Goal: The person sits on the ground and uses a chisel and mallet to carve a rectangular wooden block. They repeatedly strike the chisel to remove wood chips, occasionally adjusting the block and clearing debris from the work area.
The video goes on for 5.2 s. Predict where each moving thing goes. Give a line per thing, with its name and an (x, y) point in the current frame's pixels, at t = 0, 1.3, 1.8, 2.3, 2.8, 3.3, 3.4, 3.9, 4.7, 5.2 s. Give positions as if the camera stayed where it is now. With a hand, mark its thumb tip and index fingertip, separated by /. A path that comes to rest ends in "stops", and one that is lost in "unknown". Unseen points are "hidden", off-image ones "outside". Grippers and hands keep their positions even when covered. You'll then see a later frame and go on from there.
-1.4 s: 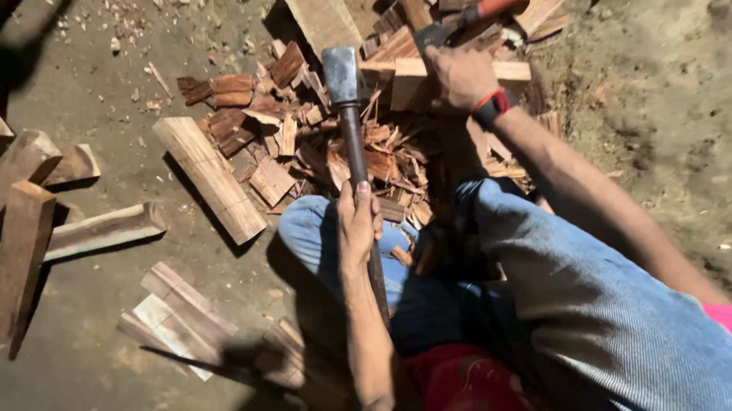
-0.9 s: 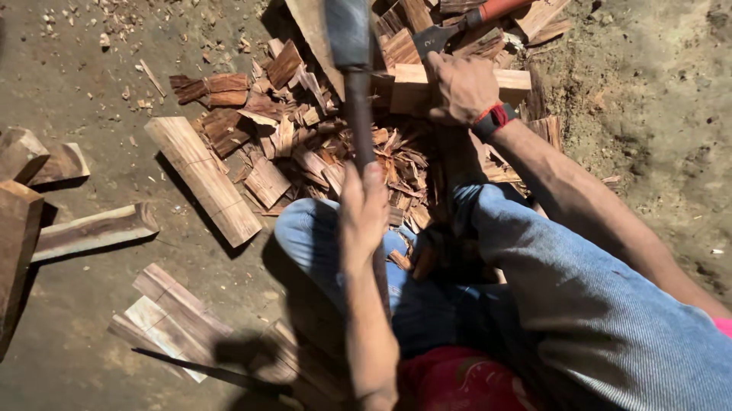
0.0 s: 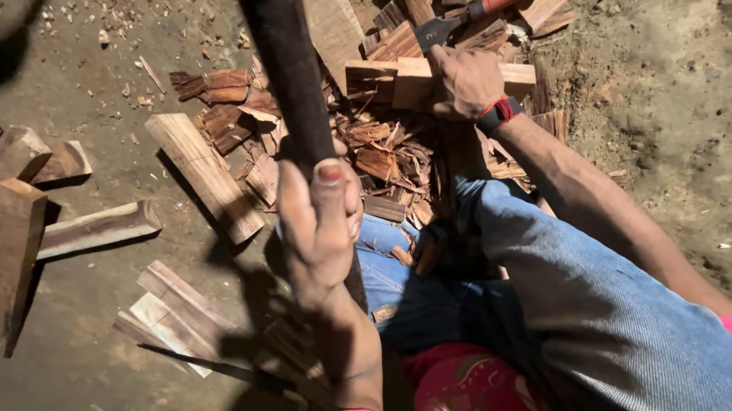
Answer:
long-handled metal adze: (302, 108) (372, 132) (368, 132) (351, 113) (306, 109) (284, 100) (332, 106) (300, 104) (349, 145) (375, 142)
left hand: (334, 173)/(345, 163) (381, 154)/(385, 163) (375, 152)/(377, 160) (363, 154)/(367, 163) (335, 169)/(344, 169) (314, 172)/(328, 166) (343, 155)/(353, 163) (327, 164)/(336, 162) (363, 160)/(365, 164) (381, 150)/(383, 159)

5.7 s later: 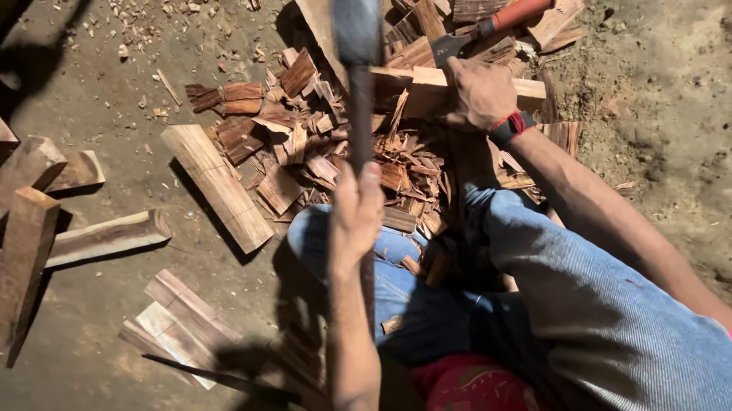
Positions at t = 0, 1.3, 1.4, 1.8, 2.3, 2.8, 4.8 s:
long-handled metal adze: (361, 137) (338, 193) (337, 191) (343, 194) (330, 207) (258, 257) (389, 212)
orange-handled chisel: (485, 27) (493, 20) (490, 25) (457, 38) (383, 71) (367, 98) (530, 11)
left hand: (378, 164)/(382, 177) (353, 202)/(340, 206) (355, 197)/(342, 200) (359, 171)/(355, 176) (348, 181)/(342, 186) (308, 236)/(293, 249) (400, 219)/(381, 199)
right hand: (452, 104)/(452, 60) (508, 18)/outside (521, 20)/outside (454, 93)/(451, 68) (347, 101)/(374, 78) (344, 116)/(372, 95) (457, 54)/(425, 24)

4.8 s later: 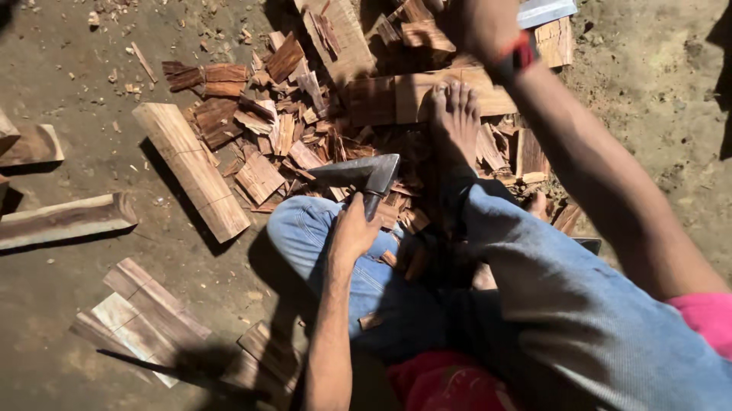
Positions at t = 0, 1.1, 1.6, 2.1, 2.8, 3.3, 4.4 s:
long-handled metal adze: (368, 208) (361, 232) (365, 234) (337, 186) (332, 116) (324, 104) (303, 97)
orange-handled chisel: (515, 19) (493, 25) stops
left hand: (380, 215)/(362, 195) (374, 255)/(354, 234) (376, 254)/(362, 243) (342, 226)/(350, 228) (350, 161)/(359, 160) (342, 162)/(353, 158) (323, 150)/(340, 147)
right hand: (444, 56)/(414, 23) (409, 86)/(395, 39) (438, 83)/(415, 52) (426, 102)/(436, 52) (423, 108)/(438, 47) (423, 110)/(438, 52) (428, 106)/(440, 53)

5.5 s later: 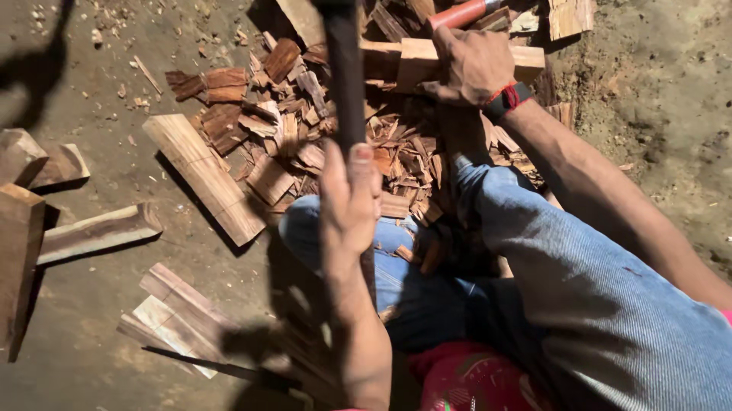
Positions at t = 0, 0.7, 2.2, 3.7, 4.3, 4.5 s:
long-handled metal adze: (349, 100) (370, 125) (352, 112) (321, 204) stops
notched rectangular wooden block: (446, 69) (444, 68) (445, 70) (416, 106) (430, 98) (424, 99)
left hand: (362, 153)/(370, 154) (378, 146)/(381, 157) (360, 149)/(364, 154) (362, 146)/(355, 123) (371, 157)/(386, 132) (394, 172)/(383, 129)
right hand: (430, 89)/(445, 35) (427, 92)/(439, 30) (423, 89)/(439, 29) (422, 123)/(429, 77) (436, 119)/(429, 91) (433, 131)/(451, 87)

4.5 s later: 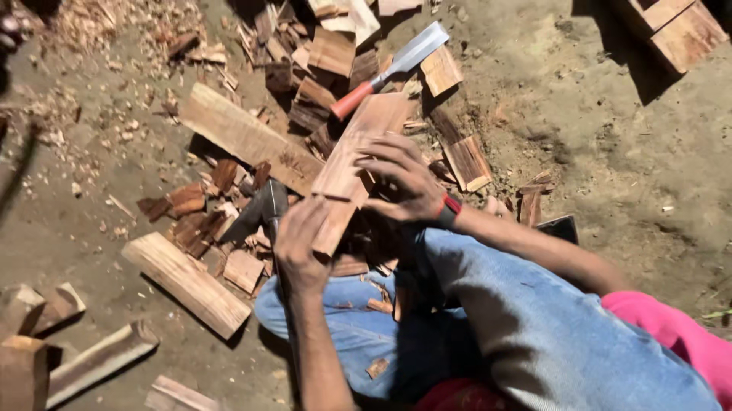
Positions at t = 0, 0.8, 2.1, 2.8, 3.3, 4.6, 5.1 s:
long-handled metal adze: (284, 280) (284, 280) (269, 293) (145, 285) (119, 297) (177, 310) (177, 310)
notched rectangular wooden block: (357, 166) (422, 59) (381, 126) stops
handful of wood chips: (352, 223) (352, 223) (352, 223) (352, 223) (352, 223) (367, 215) (386, 222)
left hand: (344, 235)/(328, 200) (342, 155)/(306, 147) (269, 249)/(257, 243) (158, 236)/(149, 232) (127, 249)/(113, 249) (305, 229)/(276, 230) (361, 232)/(336, 226)
right hand: (371, 189)/(372, 151) (458, 63)/(451, 2) (436, 90)/(431, 50) (459, 101)/(473, 49) (461, 111)/(475, 59) (407, 178)/(410, 134) (415, 190)/(406, 156)

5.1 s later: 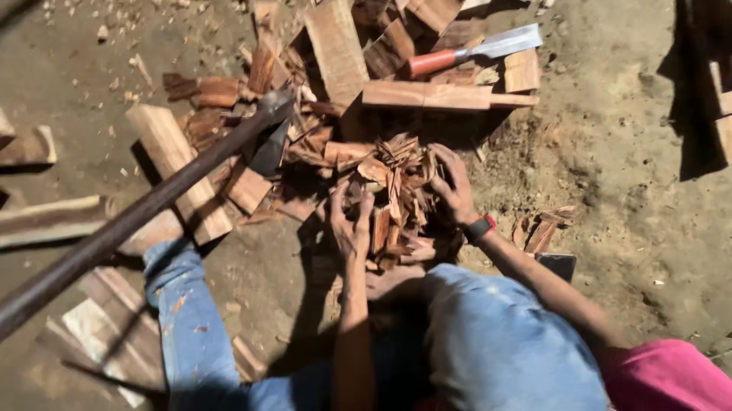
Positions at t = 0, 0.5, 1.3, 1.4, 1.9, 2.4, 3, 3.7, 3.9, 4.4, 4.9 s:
notched rectangular wooden block: (446, 98) (446, 98) (446, 98) (446, 98) (446, 98) (446, 98) (446, 98) (446, 98) (446, 98) (446, 98) (425, 110)
handful of wood chips: (395, 200) (384, 211) hidden hidden hidden hidden hidden hidden hidden hidden hidden
handful of wood chips: hidden hidden (413, 207) (413, 207) (378, 203) (385, 214) (397, 221) (382, 184) (385, 186) (482, 94) hidden
left hand: (365, 200)/(342, 186) (364, 199)/(348, 185) outside (370, 35)/(360, 31) (371, 189)/(344, 169) (379, 198)/(354, 175) (353, 260)/(335, 231) (369, 210)/(333, 195) (378, 208)/(343, 190) (495, 126)/(453, 67) (393, 116)/(409, 73)
right hand: (433, 182)/(436, 148) (420, 201)/(404, 170) (695, 68)/(727, 58) (580, 133)/(599, 123) (388, 199)/(398, 160) (396, 211)/(394, 173) (450, 276)/(431, 232) (412, 210)/(422, 172) (411, 215)/(411, 184) (490, 152)/(496, 110) (499, 57)/(500, 15)

